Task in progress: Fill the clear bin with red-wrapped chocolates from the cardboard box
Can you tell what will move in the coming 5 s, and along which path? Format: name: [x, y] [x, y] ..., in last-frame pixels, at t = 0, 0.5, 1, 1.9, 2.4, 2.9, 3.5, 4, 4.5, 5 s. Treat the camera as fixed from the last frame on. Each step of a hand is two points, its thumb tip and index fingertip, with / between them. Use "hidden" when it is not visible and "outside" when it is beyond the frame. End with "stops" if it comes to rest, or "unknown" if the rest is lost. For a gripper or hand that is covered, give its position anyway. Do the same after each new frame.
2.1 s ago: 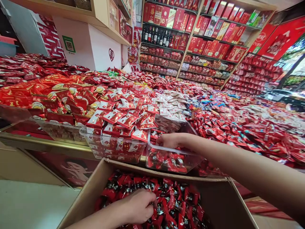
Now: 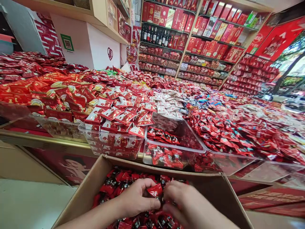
left hand: [162, 206]/[158, 197] [158, 200]/[158, 192] [157, 200]/[157, 193] [157, 201]/[158, 194] [157, 203]/[158, 195] [157, 204]/[159, 197] [153, 203]/[157, 198] [156, 183]/[157, 190] [157, 182]/[158, 188] [152, 181]/[160, 189]
right hand: [169, 203]/[171, 204] [156, 145]/[158, 144] unknown

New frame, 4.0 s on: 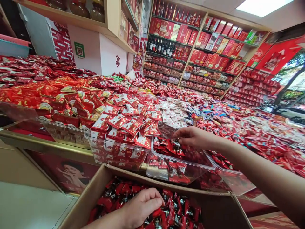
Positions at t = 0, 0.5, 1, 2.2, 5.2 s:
left hand: [162, 202]/[164, 211] [164, 201]/[164, 208] [159, 199]/[166, 209] [166, 141]/[169, 142] [147, 222]/[147, 222]
right hand: [180, 144]/[173, 141] [164, 164]/[160, 162] [159, 169]/[156, 165] [169, 164]/[163, 171] [177, 142]/[177, 139]

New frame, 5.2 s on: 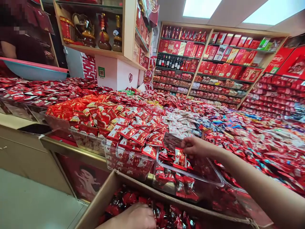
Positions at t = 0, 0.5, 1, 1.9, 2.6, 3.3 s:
red and white candy packet: [180, 158] [155, 117] [154, 112] hidden hidden hidden
right hand: [183, 153]/[184, 150] [157, 115]/[159, 115] [158, 108]/[159, 108] [170, 168]/[167, 170] [167, 178]/[166, 178] [172, 185]/[167, 184]

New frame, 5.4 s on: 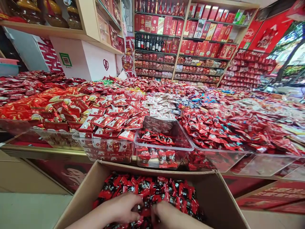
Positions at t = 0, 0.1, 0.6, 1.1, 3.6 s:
red and black wrapped chocolate: hidden [150, 208] [151, 190] [154, 192] hidden
left hand: [138, 221]/[143, 211] [144, 217]/[150, 200] [148, 210]/[154, 187] [143, 213]/[152, 198] [144, 212]/[148, 204]

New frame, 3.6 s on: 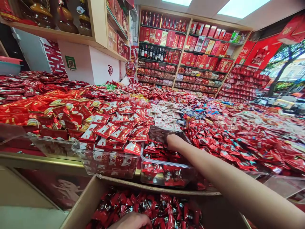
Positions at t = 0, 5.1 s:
right hand: [170, 145]/[168, 144] [169, 151]/[167, 151]

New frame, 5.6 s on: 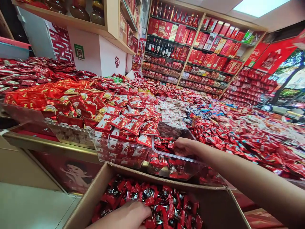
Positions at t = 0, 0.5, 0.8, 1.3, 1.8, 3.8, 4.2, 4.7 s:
red and black wrapped chocolate: [175, 140] [178, 135] [187, 148] [160, 190] [158, 191] hidden hidden hidden
red and black wrapped chocolate: hidden hidden hidden hidden hidden hidden [171, 211] [174, 197]
right hand: [172, 147]/[171, 147] [177, 135]/[179, 136] [199, 148]/[198, 156] [176, 184]/[177, 189] [172, 200]/[172, 204] unknown

